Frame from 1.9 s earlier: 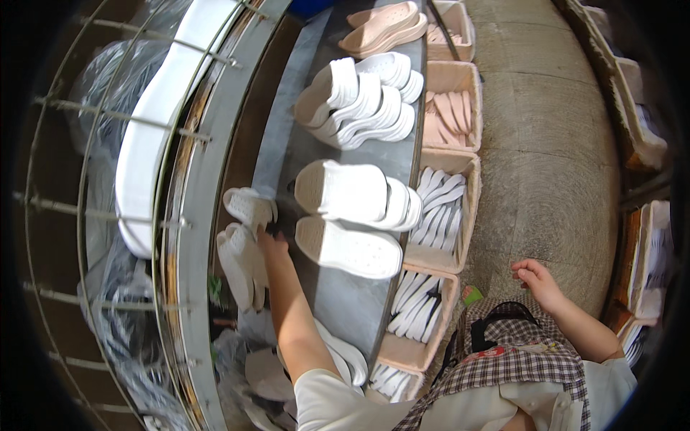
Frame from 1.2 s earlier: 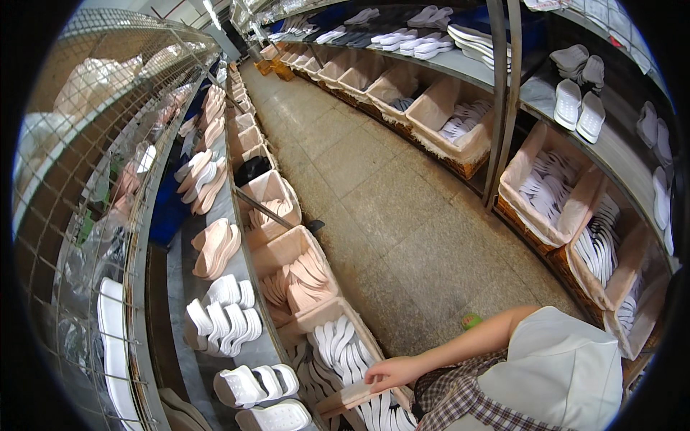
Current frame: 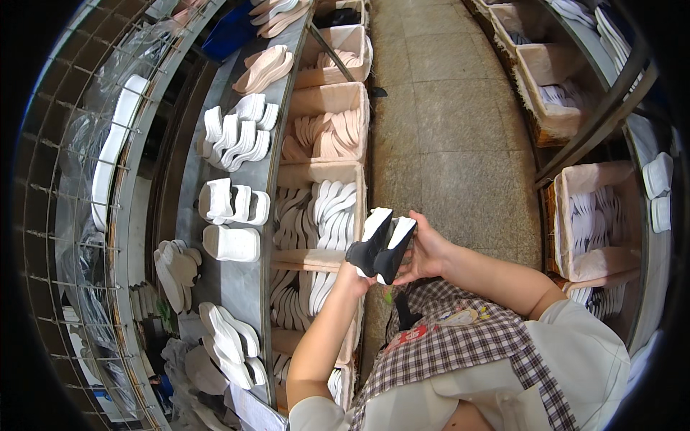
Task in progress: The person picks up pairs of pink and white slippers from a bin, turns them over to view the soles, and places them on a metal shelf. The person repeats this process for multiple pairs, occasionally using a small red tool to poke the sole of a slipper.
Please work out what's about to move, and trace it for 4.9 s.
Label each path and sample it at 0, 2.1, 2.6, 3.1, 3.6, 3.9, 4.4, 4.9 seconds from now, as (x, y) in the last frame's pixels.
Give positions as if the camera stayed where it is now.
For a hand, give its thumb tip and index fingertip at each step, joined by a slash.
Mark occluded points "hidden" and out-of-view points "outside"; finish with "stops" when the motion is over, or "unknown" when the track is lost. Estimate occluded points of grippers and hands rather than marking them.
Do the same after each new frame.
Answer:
pair of white and black shoe soles: (382, 246) (344, 221) (338, 224) (340, 236) (389, 252) (388, 254) (384, 257) (375, 262)
left hand: (371, 236)/(383, 232) (351, 248)/(325, 217) (347, 246)/(334, 223) (348, 250)/(328, 232) (370, 265)/(335, 247) (368, 267)/(331, 254) (367, 267)/(330, 254) (366, 266)/(325, 253)
right hand: (410, 210)/(387, 234) (399, 266)/(371, 217) (397, 261)/(374, 220) (398, 265)/(381, 236) (400, 257)/(374, 233) (397, 259)/(368, 231) stops

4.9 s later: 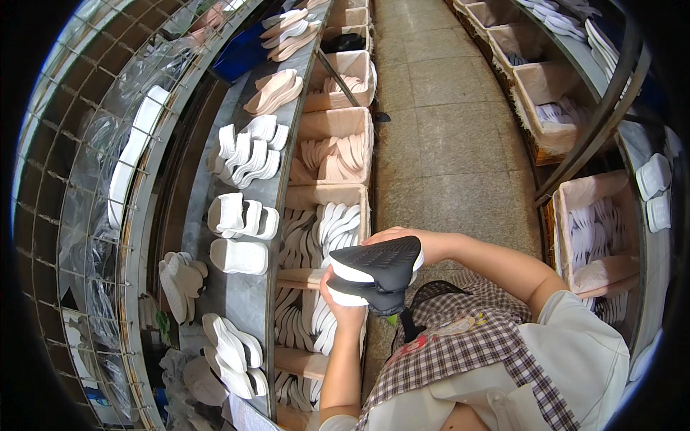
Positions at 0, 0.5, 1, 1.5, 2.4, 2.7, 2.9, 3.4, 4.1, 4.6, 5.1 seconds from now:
pair of white and black shoe soles: (374, 274) (365, 274) (355, 275) (357, 277) (357, 277) (358, 277) (355, 278) (326, 261) (330, 250) (238, 283) (234, 257)
left hand: (366, 279)/(328, 266) (355, 281)/(326, 270) (342, 275)/(337, 264) (320, 277)/(331, 262) (340, 277)/(335, 265) (336, 279)/(332, 266) (342, 278)/(335, 266) (325, 258)/(317, 249) (319, 259)/(335, 241) (227, 285)/(240, 272) (221, 263)/(232, 263)
right hand: (394, 273)/(366, 248) (391, 268)/(365, 248) (390, 269)/(365, 247) (389, 266)/(359, 246) (391, 268)/(363, 248) (390, 267)/(362, 247) (391, 270)/(363, 249) (382, 287)/(358, 246) (399, 241)/(371, 232) (367, 282)/(348, 271) (364, 288)/(357, 288)

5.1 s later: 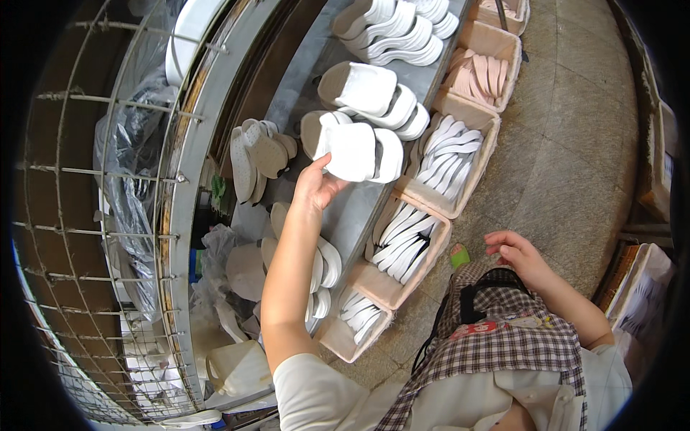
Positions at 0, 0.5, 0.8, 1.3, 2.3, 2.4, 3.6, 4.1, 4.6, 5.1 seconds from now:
pair of white and black shoe soles: (266, 153) (266, 153) (257, 152) (313, 340) (417, 376) (417, 377) (385, 415) (378, 417) (368, 414) (374, 418)
left hand: (326, 150)/(337, 151) (268, 171)/(274, 175) (263, 161)/(271, 158) (314, 333)/(327, 306) (412, 337)/(428, 336) (411, 337)/(427, 336) (391, 365)/(408, 346) (378, 360)/(398, 337) (385, 357)/(394, 333) (382, 367)/(401, 357)
right hand: (499, 250)/(488, 244) (454, 246)/(448, 243) (437, 261)/(435, 258) (426, 327)/(420, 289) (451, 355)/(429, 346) (451, 355)/(429, 346) (414, 398)/(418, 365) (406, 405)/(411, 374) (416, 396)/(412, 374) (413, 404)/(415, 371)

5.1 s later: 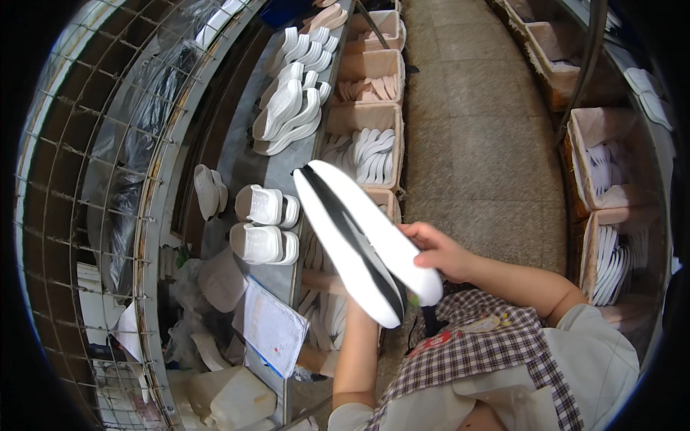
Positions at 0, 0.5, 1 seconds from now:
pair of white and black shoe soles: (364, 239) (358, 238) (325, 263)
left hand: (361, 243)/(375, 229) (326, 258)/(349, 227) (340, 273)/(353, 255)
right hand: (414, 254)/(396, 232) (455, 226)/(412, 218) (395, 321)/(367, 286)

